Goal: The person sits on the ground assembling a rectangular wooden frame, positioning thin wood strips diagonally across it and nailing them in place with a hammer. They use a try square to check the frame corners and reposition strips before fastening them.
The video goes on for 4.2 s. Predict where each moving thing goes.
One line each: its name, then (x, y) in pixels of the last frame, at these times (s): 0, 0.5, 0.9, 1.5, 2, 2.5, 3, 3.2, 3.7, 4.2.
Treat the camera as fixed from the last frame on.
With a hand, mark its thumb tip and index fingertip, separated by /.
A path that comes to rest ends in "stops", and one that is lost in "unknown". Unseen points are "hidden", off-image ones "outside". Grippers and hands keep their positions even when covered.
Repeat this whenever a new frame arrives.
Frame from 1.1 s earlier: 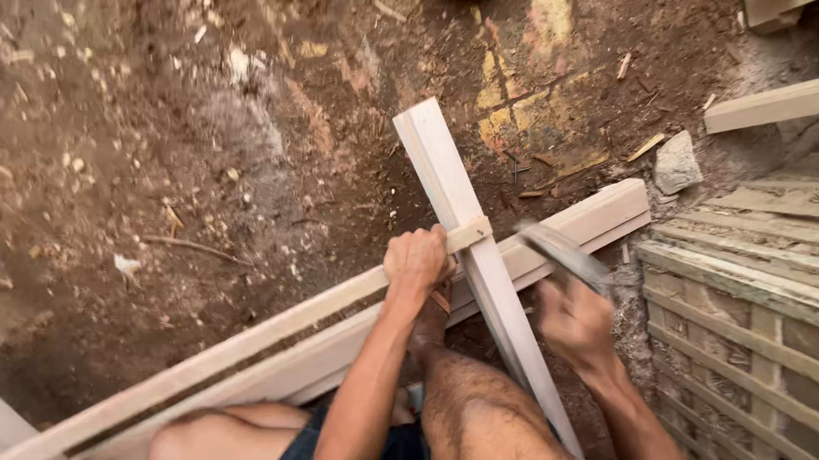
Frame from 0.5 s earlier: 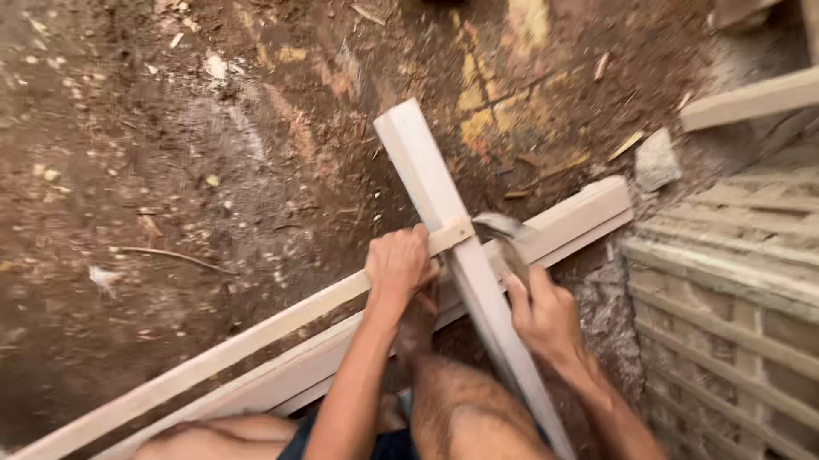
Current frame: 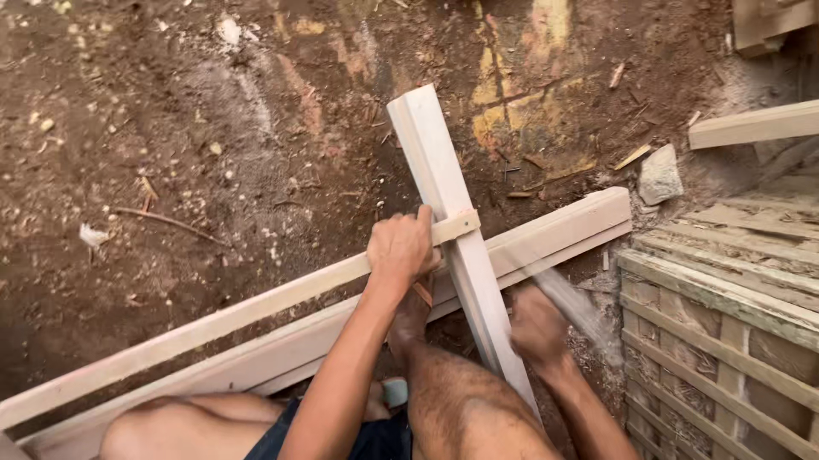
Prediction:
hammer with wooden handle: (553, 307) (534, 221) (527, 161) (535, 175) (418, 197) (227, 259) outside outside (58, 357) (77, 366)
thin wood strip: (237, 316) (250, 318) (259, 326) (265, 334) (72, 392) stops
small metal nail: hidden hidden hidden hidden (372, 244) (143, 355) outside outside outside outside
left hand: (425, 239)/(419, 226) (427, 250)/(422, 224) (433, 259)/(426, 225) (435, 258)/(427, 216) (370, 252)/(380, 240) (165, 352)/(173, 333) outside outside outside outside
right hand: (515, 275)/(524, 281) (518, 243)/(524, 251) (498, 176)/(510, 182) (509, 191)/(512, 197) (394, 250)/(401, 241) (243, 295)/(271, 293) (20, 397)/(74, 383) outside/(39, 372) (65, 391)/(91, 382) (79, 393)/(92, 388)

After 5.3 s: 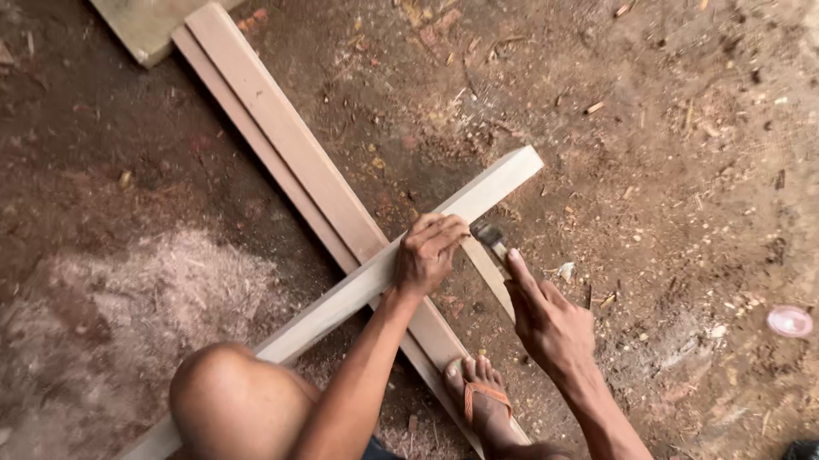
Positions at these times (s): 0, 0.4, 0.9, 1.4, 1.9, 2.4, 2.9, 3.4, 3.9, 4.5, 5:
hammer with wooden handle: (509, 263) (521, 261) (503, 283) (559, 303) (573, 223) (519, 189) (504, 204) (495, 206) stops
thin wood strip: (544, 358) (544, 358) (544, 358) (544, 358) (544, 358) (583, 415) (556, 424) (542, 419) stops
small metal nail: (467, 234) (471, 230) (469, 232) (475, 229) (475, 229) (447, 248) (406, 283) (391, 288) stops
left hand: (466, 233)/(466, 225) (465, 236)/(466, 227) (466, 236)/(469, 232) (455, 221)/(459, 198) (444, 243)/(445, 237) (527, 333)/(524, 327) (495, 353)/(491, 351) (486, 363)/(486, 356) (481, 365)/(483, 357) stops
right hand: (516, 292)/(513, 257) (519, 288)/(518, 254) (518, 292)/(509, 267) (541, 317)/(531, 322) (583, 197)/(565, 225) (528, 171)/(527, 185) (509, 182)/(504, 214) (502, 186)/(495, 219) (492, 189)/(494, 228) stops

